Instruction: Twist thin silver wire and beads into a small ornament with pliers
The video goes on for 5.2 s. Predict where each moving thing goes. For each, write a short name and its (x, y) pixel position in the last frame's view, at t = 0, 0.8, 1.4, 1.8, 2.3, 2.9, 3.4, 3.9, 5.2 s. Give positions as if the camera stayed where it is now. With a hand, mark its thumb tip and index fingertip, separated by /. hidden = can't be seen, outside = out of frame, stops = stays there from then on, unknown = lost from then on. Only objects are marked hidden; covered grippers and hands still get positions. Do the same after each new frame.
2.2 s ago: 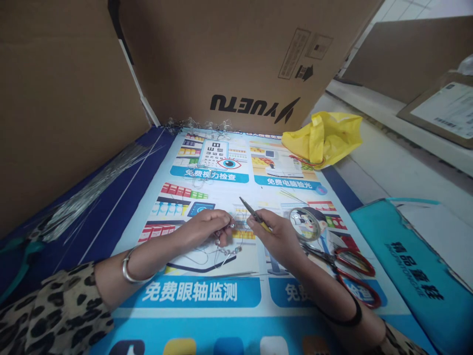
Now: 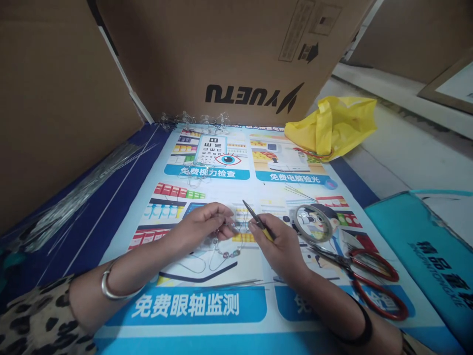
yellow-handled needle-nose pliers: (259, 222) (258, 221) (258, 221) (262, 221) (266, 217) (267, 216) (269, 215) (264, 222) (261, 214)
beaded silver wire ornament: (231, 238) (232, 238) (232, 239) (232, 237) (233, 236) (234, 235) (233, 234) (227, 238) (222, 238)
left hand: (230, 216)/(233, 220) (229, 218)/(234, 221) (230, 220)/(234, 221) (230, 218)/(232, 220) (227, 215)/(232, 217) (229, 216)/(231, 221) (230, 215)/(229, 225) (228, 214)/(224, 227) (225, 213)/(222, 226)
right hand: (253, 225)/(252, 226) (253, 224)/(251, 225) (253, 225)/(251, 224) (254, 224)/(253, 225) (256, 222)/(255, 224) (257, 221)/(257, 224) (261, 219)/(259, 222) (256, 223)/(256, 226) (258, 218)/(257, 219)

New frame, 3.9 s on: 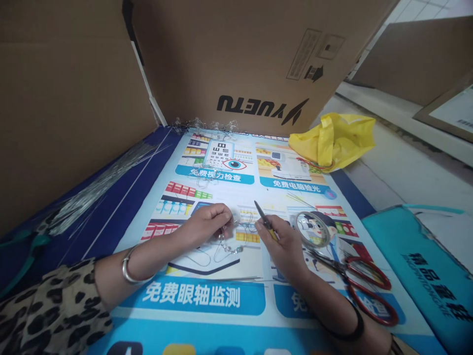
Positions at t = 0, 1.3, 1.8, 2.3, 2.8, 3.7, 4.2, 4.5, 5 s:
yellow-handled needle-nose pliers: (267, 224) (264, 216) (244, 217) (265, 210) (271, 208) (261, 216) (256, 220) (264, 213) (263, 212)
beaded silver wire ornament: (232, 236) (227, 236) (222, 239) (237, 224) (241, 217) (234, 219) (232, 221) (234, 218) (234, 215)
left hand: (235, 214)/(231, 226) (232, 212)/(229, 225) (233, 214)/(230, 226) (227, 201)/(236, 212) (228, 203)/(236, 211) (229, 204)/(228, 212) (229, 204)/(227, 211) (228, 206)/(227, 214) (229, 208)/(225, 215)
right hand: (260, 224)/(259, 227) (262, 220)/(260, 221) (236, 228)/(235, 226) (253, 217)/(254, 216) (259, 212)/(261, 213) (250, 223)/(252, 224) (247, 227)/(247, 226) (252, 220)/(253, 218) (253, 218)/(253, 215)

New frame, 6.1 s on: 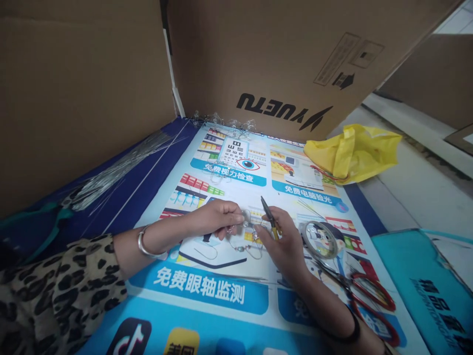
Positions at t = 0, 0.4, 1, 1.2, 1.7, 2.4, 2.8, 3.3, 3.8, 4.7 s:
yellow-handled needle-nose pliers: (271, 218) (269, 218) (275, 217) (279, 216) (283, 217) (280, 216) (276, 218) (272, 219) (273, 220) (269, 221)
beaded silver wire ornament: (248, 234) (245, 231) (250, 224) (253, 225) (253, 223) (254, 227) (252, 229) (250, 228) (251, 230) (246, 231)
left hand: (246, 219)/(238, 228) (245, 215)/(241, 220) (239, 211)/(244, 211) (239, 214)/(244, 209) (241, 212)/(243, 206) (244, 213)/(244, 211) (244, 217)/(246, 214) (244, 219)/(247, 217) (244, 220)/(246, 217) (244, 215)/(245, 215)
right hand: (259, 226)/(262, 217) (259, 228)/(261, 227) (263, 223)/(264, 224) (266, 221)/(268, 221) (269, 219)/(271, 221) (267, 220)/(269, 220) (263, 225)/(263, 221) (260, 226)/(260, 221) (260, 226)/(263, 224) (257, 229)/(258, 221)

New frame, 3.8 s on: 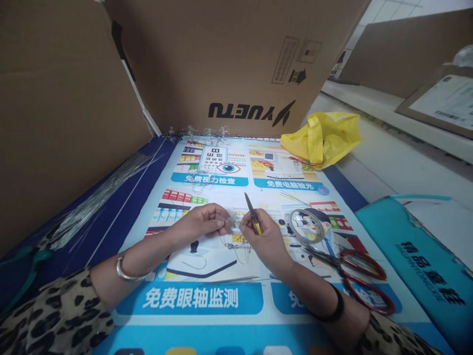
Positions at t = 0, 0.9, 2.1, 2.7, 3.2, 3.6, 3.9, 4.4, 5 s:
yellow-handled needle-nose pliers: (254, 217) (251, 219) (247, 220) stops
beaded silver wire ornament: (234, 231) (230, 233) (230, 239) stops
left hand: (226, 222)/(229, 219) (225, 218)/(228, 218) (229, 223)/(228, 225) (232, 226)/(228, 229) (230, 224)/(227, 230) (230, 221)/(225, 231) (230, 221)/(225, 232) (231, 222)/(228, 233) (233, 231)/(229, 234)
right hand: (243, 225)/(245, 223) (240, 229)/(240, 221) (239, 225)/(240, 229) (237, 225)/(238, 227) (240, 225)/(241, 228) (239, 226)/(241, 228) stops

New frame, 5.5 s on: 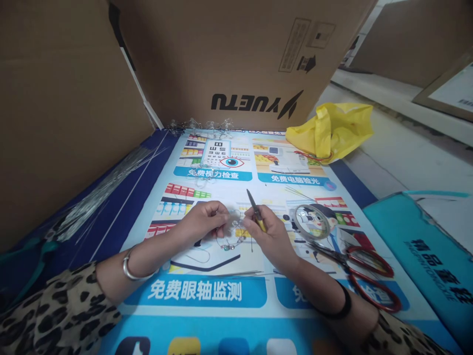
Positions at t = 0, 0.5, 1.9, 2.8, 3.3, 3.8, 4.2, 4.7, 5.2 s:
yellow-handled needle-nose pliers: (257, 214) (236, 234) (260, 210) stops
right hand: (246, 221)/(248, 218) (232, 240)/(232, 234) (251, 216)/(251, 215) (250, 217)/(252, 216) (250, 217)/(251, 218) (250, 218)/(251, 219) (250, 218)/(251, 218) stops

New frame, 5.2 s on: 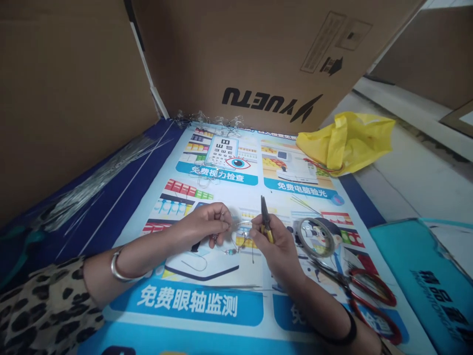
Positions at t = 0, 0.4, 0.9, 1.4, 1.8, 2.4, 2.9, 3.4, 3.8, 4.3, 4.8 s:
yellow-handled needle-nose pliers: (266, 221) (266, 221) (264, 220) (263, 224) (267, 221) (260, 225) (259, 222) (260, 221) (256, 231) (241, 236) (255, 235)
beaded silver wire ornament: (241, 231) (240, 231) (240, 234) (247, 238) (247, 234) (239, 236) (239, 243) (240, 240) (234, 235) (229, 228) (236, 234)
left hand: (232, 226)/(231, 226) (230, 225)/(230, 224) (234, 229)/(233, 231) (251, 240)/(242, 240) (248, 226)/(239, 233) (244, 221)/(237, 231) (246, 228)/(244, 232) (246, 229)/(240, 234) (245, 221)/(237, 224) (241, 222)/(234, 221) (241, 217)/(237, 222)
right hand: (252, 230)/(254, 225) (253, 230)/(254, 224) (253, 229)/(252, 224) (252, 231)/(251, 228) (256, 226)/(255, 225) (247, 237)/(249, 231) (252, 241)/(249, 229) (250, 233)/(251, 226) (245, 239)/(248, 230) (240, 242)/(239, 237) (246, 237)/(245, 232)

